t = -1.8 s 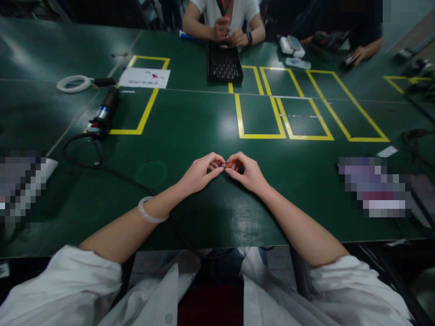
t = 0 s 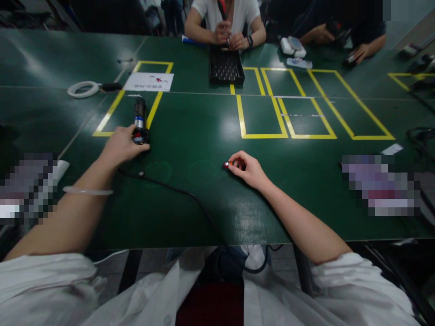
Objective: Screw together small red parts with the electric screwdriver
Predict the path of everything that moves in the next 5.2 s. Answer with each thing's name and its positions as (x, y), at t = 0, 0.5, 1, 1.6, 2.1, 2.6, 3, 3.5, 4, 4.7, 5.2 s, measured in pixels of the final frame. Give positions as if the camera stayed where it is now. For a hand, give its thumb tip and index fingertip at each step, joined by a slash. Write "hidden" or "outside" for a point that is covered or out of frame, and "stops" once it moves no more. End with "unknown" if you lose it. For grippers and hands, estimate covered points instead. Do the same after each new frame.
black and blue electric screwdriver: (140, 120) (214, 139) (227, 143) (226, 144) (227, 145) (197, 137) (143, 118) (120, 111) (119, 112) (124, 113) (124, 113)
left hand: (149, 146)/(139, 133) (216, 169)/(212, 146) (225, 175)/(224, 151) (226, 177)/(223, 152) (231, 167)/(223, 148) (200, 158)/(191, 139) (152, 135)/(137, 125) (136, 125)/(111, 119) (127, 123)/(108, 124) (228, 167)/(232, 151) (225, 161)/(228, 161)

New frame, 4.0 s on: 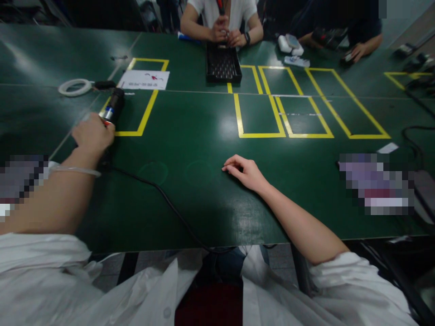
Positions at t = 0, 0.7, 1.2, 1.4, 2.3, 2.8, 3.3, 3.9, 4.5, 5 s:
black and blue electric screwdriver: (111, 110) (114, 112) (114, 112) (114, 112) (114, 112) (114, 112) (114, 112) (114, 112) (109, 112) (120, 114)
left hand: (120, 123)/(101, 123) (225, 167)/(229, 151) (221, 162)/(225, 161) (221, 163)/(222, 166) (224, 170)/(222, 167) (223, 169)/(220, 166) (222, 169)/(221, 165) (193, 143)/(192, 135) (126, 129)/(106, 123) (133, 137)/(120, 129)

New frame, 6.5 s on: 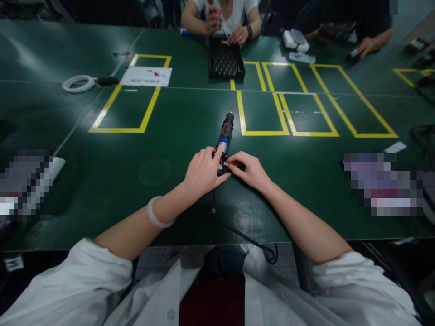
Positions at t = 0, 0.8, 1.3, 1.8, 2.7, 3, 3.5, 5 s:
black and blue electric screwdriver: (224, 142) (191, 134) (120, 114) (114, 110) (117, 111) stops
small red part: (226, 164) (187, 155) (118, 132) (152, 143) (225, 167) (226, 164) stops
left hand: (227, 171)/(222, 147) (191, 156)/(184, 136) (126, 130)/(112, 121) (117, 121)/(110, 119) (226, 164)/(230, 149) (223, 158)/(227, 157) (228, 168)/(225, 166) (227, 166)/(226, 162)
right hand: (230, 166)/(227, 166) (233, 166)/(227, 157) (232, 167)/(227, 162) (230, 167)/(226, 164) (226, 171)/(227, 166) (228, 169)/(229, 164) stops

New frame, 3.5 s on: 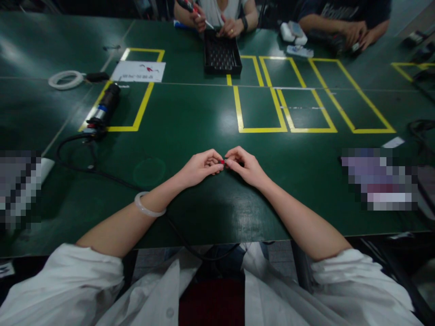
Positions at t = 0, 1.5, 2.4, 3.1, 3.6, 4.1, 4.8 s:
black and blue electric screwdriver: (103, 107) (103, 107) (103, 107) (103, 107) hidden hidden (224, 138)
left hand: (225, 167)/(222, 164) (224, 165)/(223, 160) (219, 159)/(221, 154) (156, 117)/(147, 108) unknown

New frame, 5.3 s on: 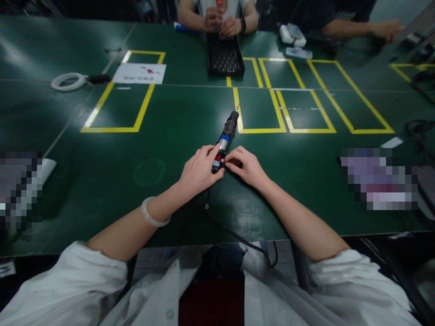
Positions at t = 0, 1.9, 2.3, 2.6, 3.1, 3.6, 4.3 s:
black and blue electric screwdriver: (225, 139) hidden (109, 106) stops
small red part: (223, 160) hidden hidden (200, 140) (223, 165) stops

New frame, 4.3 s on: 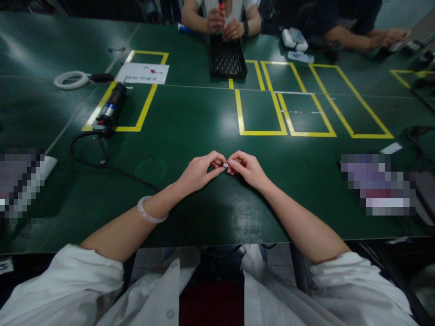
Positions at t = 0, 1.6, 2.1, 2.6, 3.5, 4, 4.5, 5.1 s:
black and blue electric screwdriver: (111, 106) (109, 108) (146, 116) (199, 134) (218, 145) (218, 145) (216, 144) (129, 111)
small red part: (226, 166) (224, 164) (223, 164) (223, 164) (220, 167) (220, 168) (215, 166) (131, 130)
left hand: (225, 169)/(225, 165) (117, 135)/(108, 118) (158, 143)/(145, 125) (202, 166)/(198, 139) (218, 178)/(215, 149) (221, 170)/(216, 146) (215, 169)/(212, 144) (140, 128)/(126, 117)

